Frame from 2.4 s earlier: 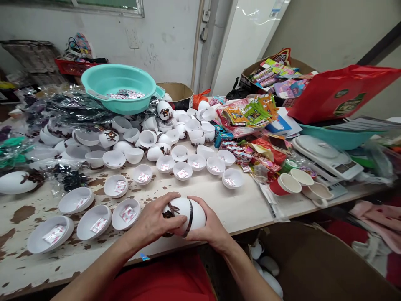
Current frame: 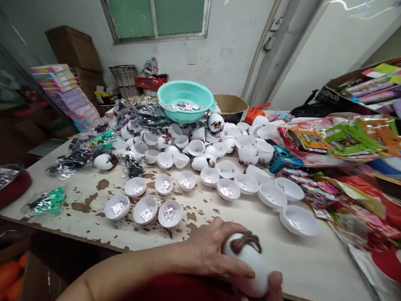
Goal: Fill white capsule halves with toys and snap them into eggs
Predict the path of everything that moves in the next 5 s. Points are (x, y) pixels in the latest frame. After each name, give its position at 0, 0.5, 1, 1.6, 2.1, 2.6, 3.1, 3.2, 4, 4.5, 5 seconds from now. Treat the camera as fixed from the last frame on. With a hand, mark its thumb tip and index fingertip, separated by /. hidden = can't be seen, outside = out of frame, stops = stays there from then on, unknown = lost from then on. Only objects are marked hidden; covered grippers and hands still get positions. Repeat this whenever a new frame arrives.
black toy in clear bag: (133, 166) (155, 180) (194, 206) (196, 222) (190, 226) (174, 215) (188, 229) (192, 235) (212, 214) (229, 212) (246, 231)
plain white capsule bottom half: (170, 214) (170, 214) (170, 214) (170, 214) (170, 214) (177, 219) (192, 234) (197, 236) (213, 216) (221, 221) (240, 237)
white capsule top half with dinosaur print: hidden hidden hidden (181, 160) (181, 160) (181, 160) (181, 160) (181, 160) (181, 160) (199, 161) (191, 228)

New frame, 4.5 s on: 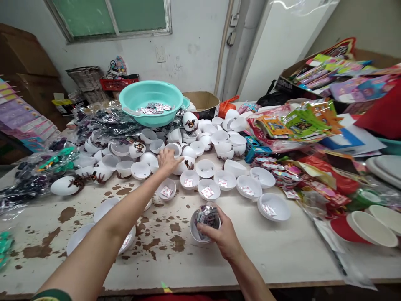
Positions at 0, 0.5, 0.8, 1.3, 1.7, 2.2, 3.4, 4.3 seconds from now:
black toy in clear bag: (207, 218) (226, 233) (219, 237) hidden hidden hidden hidden hidden
plain white capsule bottom half: (201, 230) (221, 240) (214, 247) (202, 257) (207, 253) (212, 254) (205, 247) (205, 245)
white capsule top half with dinosaur print: (177, 165) (177, 238) (177, 231) (196, 239) (188, 237) (186, 249) (184, 243) (185, 238)
left hand: (185, 154)/(180, 153) (171, 219)/(172, 220) (183, 249)/(182, 217) (195, 267)/(199, 229) (190, 259)/(185, 225) (181, 279)/(189, 236) (188, 266)/(190, 227) (187, 248)/(188, 223)
right hand: (200, 223)/(203, 210) (219, 234)/(222, 220) (209, 241)/(214, 227) (191, 261)/(192, 237) (199, 270)/(197, 227) (196, 273)/(202, 225) (197, 238)/(195, 220) (190, 261)/(196, 224)

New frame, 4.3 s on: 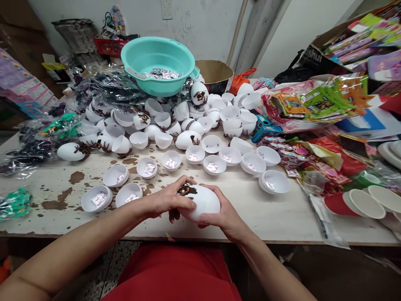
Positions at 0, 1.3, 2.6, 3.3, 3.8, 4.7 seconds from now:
plain white capsule bottom half: (210, 206) (215, 208) (208, 210) (204, 198) (208, 196) (218, 224)
white capsule top half with dinosaur print: (189, 201) (190, 207) (183, 206) (184, 196) (190, 190) (200, 211)
left hand: (195, 205)/(195, 187) (191, 260)/(193, 197) (194, 204)/(190, 188) (193, 189)/(191, 181) (200, 202)/(193, 173) (218, 217)/(203, 197)
right hand: (198, 215)/(202, 189) (202, 221)/(203, 188) (198, 220)/(199, 192) (206, 192)/(198, 187) (210, 184)/(201, 189) (212, 230)/(214, 208)

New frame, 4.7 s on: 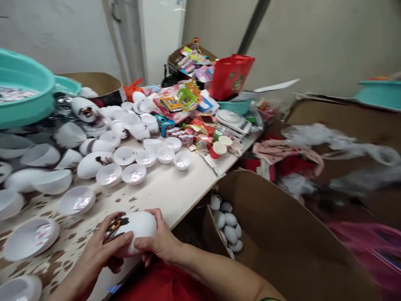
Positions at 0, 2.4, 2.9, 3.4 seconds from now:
left hand: (133, 226)/(126, 215) outside unknown

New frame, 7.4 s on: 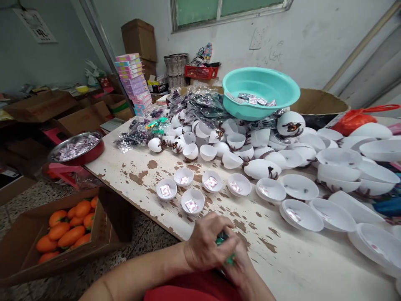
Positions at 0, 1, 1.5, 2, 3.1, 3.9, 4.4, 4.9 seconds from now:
green toy in clear bag: (224, 247) (216, 220) (234, 227) (240, 234) (239, 219) (244, 215) (265, 222) (271, 237)
plain white capsule bottom half: (192, 201) (221, 223) (245, 234) (256, 245) (248, 228) (257, 223) (263, 232) (265, 248)
white capsule top half with dinosaur print: (190, 151) (190, 151) (190, 151) (190, 151) (190, 151) (190, 151) (188, 148) (205, 217)
left hand: (234, 233)/(233, 230) (224, 210)/(226, 213) (243, 231)/(233, 238) (249, 236)/(251, 230) (255, 209)/(246, 204) (254, 219)/(251, 206) (196, 150)/(191, 152) (205, 205)/(201, 202)

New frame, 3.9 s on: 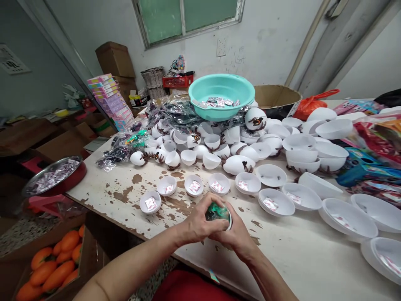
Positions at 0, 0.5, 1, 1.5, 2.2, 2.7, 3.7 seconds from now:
green toy in clear bag: (217, 214) (237, 217) (246, 230) (238, 235) (231, 251) hidden hidden
plain white capsule bottom half: (226, 220) (230, 228) (237, 243) (241, 250) (237, 254) (237, 249) (236, 239)
white capsule top half with dinosaur print: (172, 159) (168, 157) (192, 223) (194, 222) (218, 229) (212, 231) (213, 229)
left hand: (223, 217)/(220, 204) (173, 158)/(169, 161) (185, 211)/(185, 209) (190, 234)/(201, 211) (219, 241)/(221, 212) (220, 240)/(217, 218) (216, 222)/(214, 210)
right hand: (210, 232)/(214, 202) (235, 233)/(230, 211) (244, 245)/(237, 221) (235, 248)/(235, 227) (223, 265)/(222, 233) (225, 268)/(222, 222) (224, 243)/(228, 211)

